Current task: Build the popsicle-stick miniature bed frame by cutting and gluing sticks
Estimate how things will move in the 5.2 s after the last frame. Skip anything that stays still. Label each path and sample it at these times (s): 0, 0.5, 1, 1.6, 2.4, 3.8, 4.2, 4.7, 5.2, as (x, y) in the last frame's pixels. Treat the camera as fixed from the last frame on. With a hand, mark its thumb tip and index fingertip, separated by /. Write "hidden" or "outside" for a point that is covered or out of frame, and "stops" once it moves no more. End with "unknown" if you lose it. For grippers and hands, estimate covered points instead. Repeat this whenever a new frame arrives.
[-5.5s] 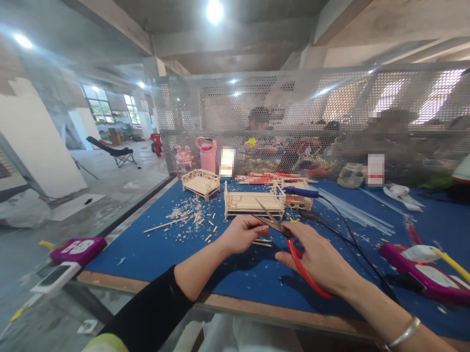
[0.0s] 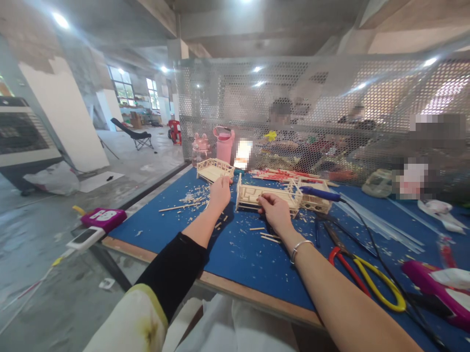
short wooden stick: (259, 197) hidden hidden hidden hidden (276, 189) (300, 188) (285, 180) (271, 187)
left hand: (225, 176)/(231, 185) (233, 180)/(237, 185) (235, 181)/(238, 185) (256, 198)/(243, 168) (233, 184)/(234, 173) (237, 180)/(239, 181) (246, 188)/(248, 183) (249, 181)/(241, 171) (252, 180)/(249, 181)
right hand: (258, 196)/(258, 199) (262, 197)/(260, 201) (262, 197)/(259, 199) (262, 196)/(259, 199) (262, 196)/(260, 198) (274, 190)/(274, 194) (307, 188)/(303, 191) (287, 183)/(283, 184) (270, 187)/(268, 192)

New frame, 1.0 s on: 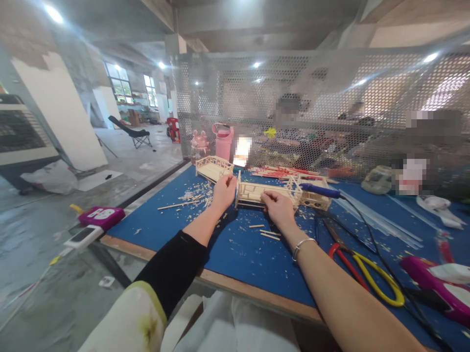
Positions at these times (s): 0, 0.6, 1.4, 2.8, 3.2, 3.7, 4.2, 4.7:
long miniature stick bed frame: (267, 195) (267, 193) (267, 194) (264, 193) (270, 194) (270, 192) (272, 193) (276, 194)
short wooden stick: hidden hidden hidden (275, 186) (299, 185) (285, 177) (270, 184) (272, 182)
left hand: (235, 178)/(237, 183) (255, 195)/(242, 165) (232, 182)/(233, 171) (236, 177)/(238, 179) (245, 185)/(247, 180) (248, 178)/(241, 168) (251, 177)/(248, 178) (250, 176)/(245, 175)
right hand: (261, 194)/(259, 196) (262, 193)/(259, 196) (261, 193)/(259, 196) (274, 187)/(273, 191) (306, 184)/(302, 188) (287, 180)/(282, 181) (270, 184)/(267, 189) (272, 184)/(268, 190)

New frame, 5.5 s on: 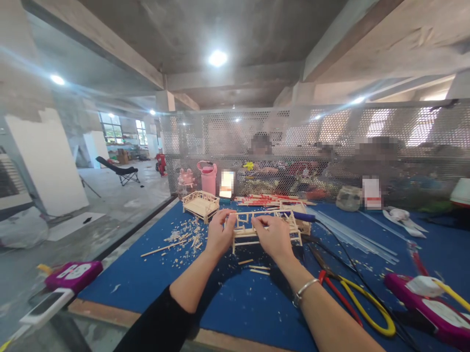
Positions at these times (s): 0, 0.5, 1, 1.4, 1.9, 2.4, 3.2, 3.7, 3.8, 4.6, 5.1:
short wooden stick: (253, 219) (251, 219) (252, 218) (255, 218) (255, 218) (256, 218) (263, 217) (254, 218) stops
left hand: (232, 214)/(237, 214) (231, 213)/(236, 212) (232, 212)/(237, 212) (233, 212)/(239, 213) (233, 212)/(239, 213) (234, 215)/(238, 210) (252, 236)/(235, 198) stops
right hand: (252, 217)/(251, 228) (251, 217)/(250, 229) (252, 218)/(250, 229) (255, 219)/(254, 229) (257, 218)/(257, 229) (257, 218)/(256, 229) (264, 214)/(262, 224) (255, 218)/(253, 227) stops

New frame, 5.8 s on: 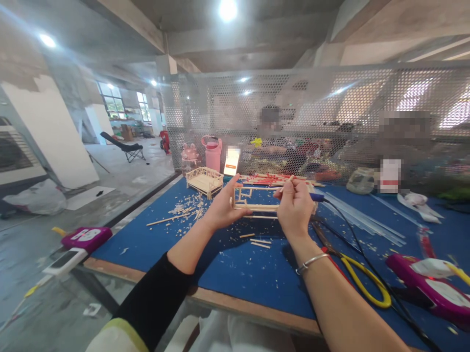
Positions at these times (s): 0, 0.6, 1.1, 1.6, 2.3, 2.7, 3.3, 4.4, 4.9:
red and yellow handled scissors: (336, 257) (336, 257) (336, 257) (336, 257) (343, 270) (362, 293) (300, 289) (304, 285) (304, 289)
long miniature stick bed frame: (267, 201) (263, 202) (259, 209) stops
short wooden stick: (290, 179) hidden hidden (270, 251) (261, 246) (262, 246) (264, 248) stops
left hand: (251, 212)/(239, 174) (243, 211)/(241, 179) (232, 202)/(234, 195) (268, 255)/(270, 268) (260, 250)/(265, 256) (262, 249)/(265, 265) (263, 252)/(265, 271) (264, 254)/(273, 259) (261, 254)/(269, 256)
right hand: (290, 181)/(282, 189) (301, 185)/(287, 188) (271, 200)/(269, 207) (300, 251)/(301, 237) (337, 265)/(339, 250) (360, 308)/(336, 275) (278, 278)/(284, 265) (298, 275)/(296, 282) (301, 276)/(302, 288)

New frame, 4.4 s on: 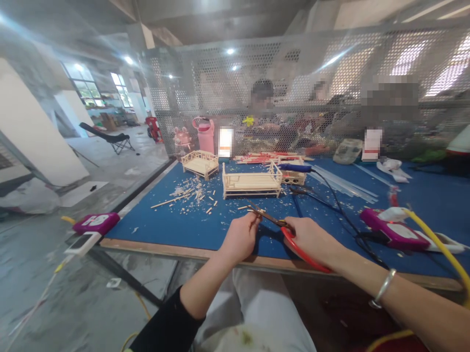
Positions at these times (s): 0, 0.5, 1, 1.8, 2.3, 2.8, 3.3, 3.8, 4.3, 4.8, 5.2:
red and yellow handled scissors: (288, 231) (288, 233) (285, 233) (281, 202) (280, 207) (279, 225) (280, 226) (283, 229) (284, 231) (287, 229) (282, 207)
short wooden stick: (258, 215) (258, 216) (262, 218) (260, 215) (256, 213) (254, 215) (252, 215) (252, 214) (257, 218) (259, 216) (248, 210)
left hand: (258, 220)/(265, 223) (255, 220)/(262, 222) (257, 223)/(266, 226) (257, 215)/(261, 216) (260, 217)/(265, 222) (257, 218)/(262, 226) (257, 219)/(265, 226) (256, 217)/(262, 227) (258, 221)/(263, 235) (264, 225)/(267, 240) (251, 208)/(255, 212)
right hand: (286, 232)/(284, 238) (289, 233)/(289, 242) (285, 235)/(284, 240) (262, 216)/(267, 212) (266, 219)/(274, 218) (266, 236)/(276, 230) (266, 238)/(275, 225) (271, 234)/(284, 236) (275, 233)/(284, 235) (285, 231)/(288, 237) (267, 215)/(275, 224)

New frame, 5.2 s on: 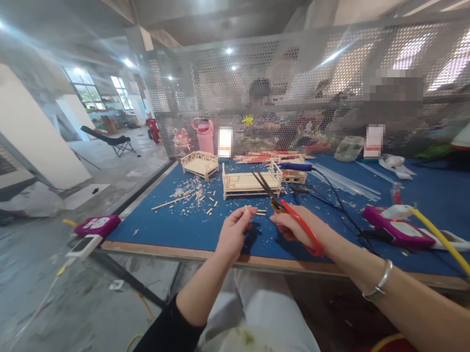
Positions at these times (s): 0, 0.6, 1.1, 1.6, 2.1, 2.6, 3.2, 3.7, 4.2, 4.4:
red and yellow handled scissors: (283, 207) (286, 226) (287, 230) (292, 236) (300, 243) (302, 252) (334, 205) (313, 206) stops
short wooden stick: (250, 211) (259, 204) (264, 205) (263, 206) (271, 213) (272, 214) (251, 218) (248, 219) (244, 183) (243, 189)
left hand: (252, 210)/(256, 213) (260, 207)/(250, 211) (265, 211)/(258, 214) (261, 210)/(257, 213) (270, 222)/(271, 222) (272, 219)/(264, 223) (251, 212)/(250, 210) (245, 210)/(245, 201) (233, 156)/(235, 155) (231, 163)/(236, 163)
right hand: (269, 216)/(277, 225) (271, 226)/(283, 244) (280, 229)/(276, 248) (280, 233)/(297, 262) (281, 251)/(299, 265) (288, 267)/(314, 289) (314, 206)/(330, 224) (298, 208)/(308, 211) (242, 184)/(241, 185) (241, 188)/(243, 192)

